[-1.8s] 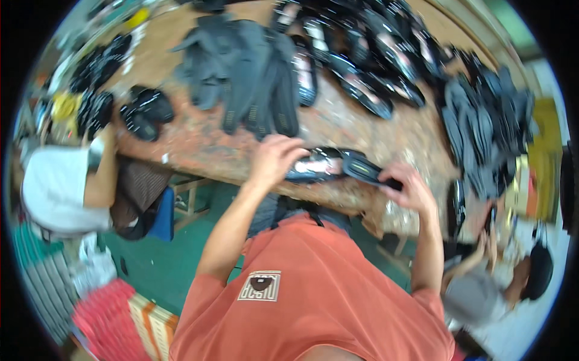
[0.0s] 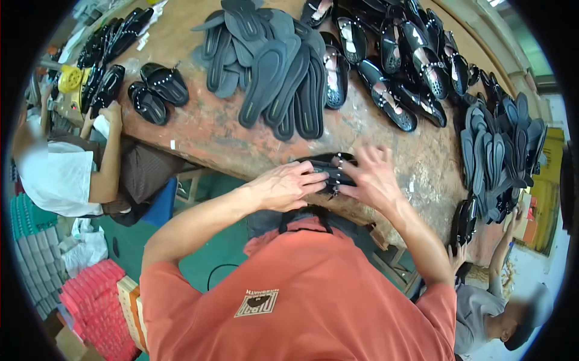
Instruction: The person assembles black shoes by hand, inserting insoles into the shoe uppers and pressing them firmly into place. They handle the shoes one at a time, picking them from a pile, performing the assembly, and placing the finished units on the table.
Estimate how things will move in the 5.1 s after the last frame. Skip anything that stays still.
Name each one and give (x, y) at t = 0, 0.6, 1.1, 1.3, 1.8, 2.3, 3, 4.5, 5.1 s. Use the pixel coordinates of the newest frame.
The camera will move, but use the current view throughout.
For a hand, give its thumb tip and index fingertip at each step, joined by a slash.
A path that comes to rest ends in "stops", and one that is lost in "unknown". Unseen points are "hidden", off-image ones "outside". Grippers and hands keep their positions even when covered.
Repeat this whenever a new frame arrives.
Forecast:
black patent shoe with studded strap: (327, 173) (344, 170) (348, 171) (355, 174) (340, 157) (339, 166) (175, 53) stops
black patent shoe with studded strap: (334, 70) (334, 70) (334, 70) (334, 70) (334, 70) (334, 70) (334, 70) (334, 70) (335, 119)
dark grey insole: (324, 170) (350, 170) (352, 172) (357, 173) (332, 151) (339, 166) (179, 54) stops
dark grey insole: hidden hidden hidden hidden hidden hidden (265, 100) hidden (421, 167)
left hand: (303, 204)/(325, 184) (307, 199)/(333, 179) (311, 204)/(345, 181) (331, 202)/(362, 179) (324, 170)/(325, 130) (324, 144)/(331, 135) (254, 93)/(253, 89) (295, 103)/(296, 85) (315, 114)/(313, 110)
right hand: (346, 183)/(340, 161) (347, 186)/(350, 172) (356, 197)/(366, 158) (355, 198)/(370, 151) (356, 198)/(361, 176) (361, 197)/(360, 184) (281, 101)/(265, 84) (338, 176)/(327, 165) (403, 189)/(417, 183)

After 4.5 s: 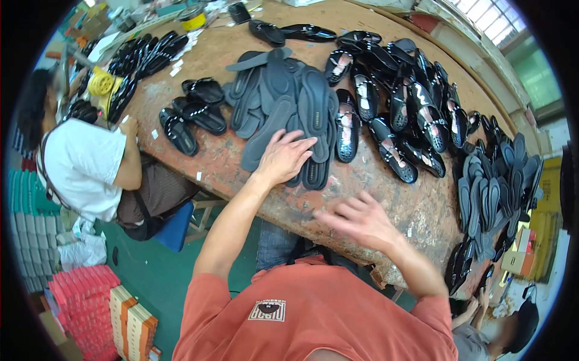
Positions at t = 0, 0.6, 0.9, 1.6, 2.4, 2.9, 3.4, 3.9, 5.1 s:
black patent shoe with studded strap: (346, 125) (344, 170) (334, 212) (327, 212) (325, 213) (337, 212) (340, 212) (337, 212) (389, 205)
dark grey insole: hidden (418, 210) (372, 221) (313, 212) (323, 213) (341, 210) (345, 212) (341, 211) hidden
left hand: (309, 152)/(310, 136) (327, 165)/(325, 161) (320, 199)/(321, 188) (291, 219)/(286, 205) (301, 236)/(315, 223) (304, 233)/(329, 219) (303, 238)/(332, 208) (298, 241)/(331, 216) (386, 226)/(412, 191)
right hand: (343, 219)/(334, 210) (400, 231)/(413, 225) (384, 236)/(381, 223) (332, 223)/(325, 214) (348, 220)/(346, 201) (340, 226)/(342, 214) (346, 220)/(348, 209) (346, 228)/(353, 203) (373, 236)/(374, 214)

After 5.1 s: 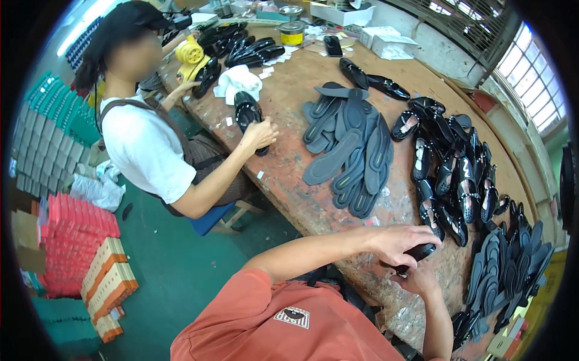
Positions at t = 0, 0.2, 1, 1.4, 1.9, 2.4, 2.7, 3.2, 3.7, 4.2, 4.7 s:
black patent shoe with studded strap: (416, 255) (417, 263) (268, 138) (265, 146) stops
black patent shoe with studded strap: (429, 209) (429, 209) (429, 209) (425, 208) (376, 252) (367, 250) (366, 252) (363, 252) (370, 255) stops
dark grey insole: (333, 158) (333, 158) (349, 185) (416, 278) (419, 271) (382, 255) (360, 251) (353, 246) (368, 256) (383, 259) (382, 258)
left hand: (411, 269)/(440, 244) (407, 272)/(438, 250) (283, 159)/(269, 140) (423, 225)/(412, 230) (360, 234)/(363, 229) (345, 243)/(340, 236) (344, 256)/(338, 232) (337, 242)/(332, 229) (347, 264)/(357, 249) (344, 269)/(369, 262) (343, 271)/(370, 262)
right hand: (391, 280)/(398, 261) (383, 286)/(385, 267) (370, 189)/(366, 177) (406, 293)/(419, 285) (408, 285)/(421, 277) (386, 272)/(384, 260) (370, 269)/(370, 258) (361, 262)/(359, 253) (373, 267)/(370, 255) (377, 268)/(386, 263) (378, 267)/(383, 263)

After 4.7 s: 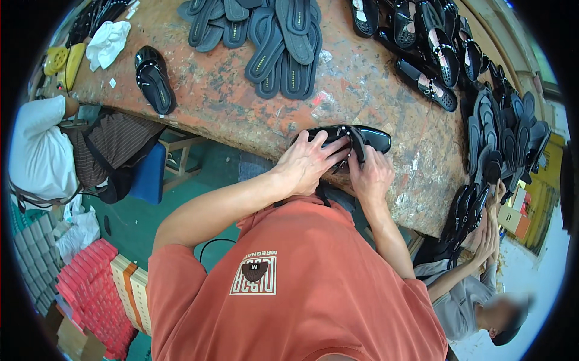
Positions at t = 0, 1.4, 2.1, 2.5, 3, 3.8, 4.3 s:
black patent shoe with studded strap: (344, 144) (349, 140) (222, 76) (175, 55) stops
black patent shoe with studded strap: (440, 50) (440, 50) (440, 50) (440, 50) (440, 50) (440, 50) (423, 36)
dark grey insole: (355, 143) (332, 140) (200, 87) (180, 62) stops
dark grey insole: hidden hidden hidden (322, 31) (352, 91) (388, 120) (389, 137)
dark grey insole: hidden hidden hidden hidden hidden (352, 90) (324, 49)
left hand: (312, 172)/(341, 150) (319, 152)/(335, 115) (193, 95)/(187, 84) (276, 90)/(265, 55) (314, 93)/(313, 84) (341, 70)/(330, 72) (421, 51)/(409, 49)
right hand: (353, 155)/(358, 148) (354, 161)/(362, 131) (358, 77)/(342, 52) (317, 66)/(301, 46) (345, 118)/(341, 89) (368, 138)/(370, 132) (385, 157)/(406, 147)

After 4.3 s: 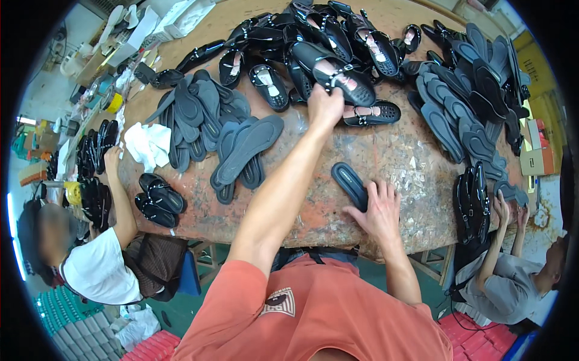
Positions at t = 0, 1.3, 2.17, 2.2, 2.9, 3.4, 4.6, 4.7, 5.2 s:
black patent shoe with studded strap: (333, 74) (296, 209) (310, 204) (310, 204) (312, 205) (309, 207) (290, 202) (312, 196) (342, 203)
dark grey insole: (351, 185) (293, 211) (326, 201) (324, 201) (321, 199) (316, 203) (286, 199) (313, 188) (222, 181)
left hand: (341, 89)/(334, 91) (279, 223)/(271, 213) (286, 235)/(310, 218) (286, 235)/(309, 217) (290, 237)/(309, 208) (288, 240)/(311, 216) (283, 219)/(274, 183) (296, 212)/(290, 172) (312, 204)/(319, 188)
right hand: (356, 203)/(370, 185) (319, 214)/(312, 210) (327, 212)/(330, 202) (326, 212)/(329, 202) (322, 212)/(323, 206) (333, 224)/(326, 176) (329, 227)/(323, 201) (329, 226)/(328, 204) (350, 228)/(347, 213)

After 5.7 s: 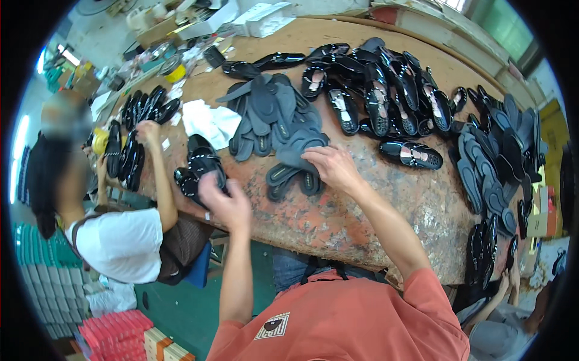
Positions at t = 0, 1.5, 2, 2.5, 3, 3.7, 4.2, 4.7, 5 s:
black patent shoe with studded strap: (342, 107) (339, 233) (339, 234) (342, 233) (352, 231) (356, 231) (356, 230) (404, 219) (327, 235)
dark grey insole: (303, 155) (354, 235) (327, 236) (337, 235) (357, 229) (359, 229) (362, 229) (333, 235) (314, 239)
left hand: (234, 183)/(221, 174) (303, 236)/(302, 229) (312, 241)/(305, 234) (324, 261)/(330, 245) (321, 259)/(342, 245) (331, 258)/(359, 236) (343, 253)/(362, 231) (395, 230)/(402, 208) (300, 228)/(300, 222)
right hand: (313, 173)/(306, 157) (365, 244)/(361, 236) (346, 244)/(340, 239) (354, 238)/(350, 227) (355, 244)/(356, 231) (367, 247)/(369, 209) (365, 247)/(374, 202) (380, 252)/(375, 234) (334, 192)/(327, 178)

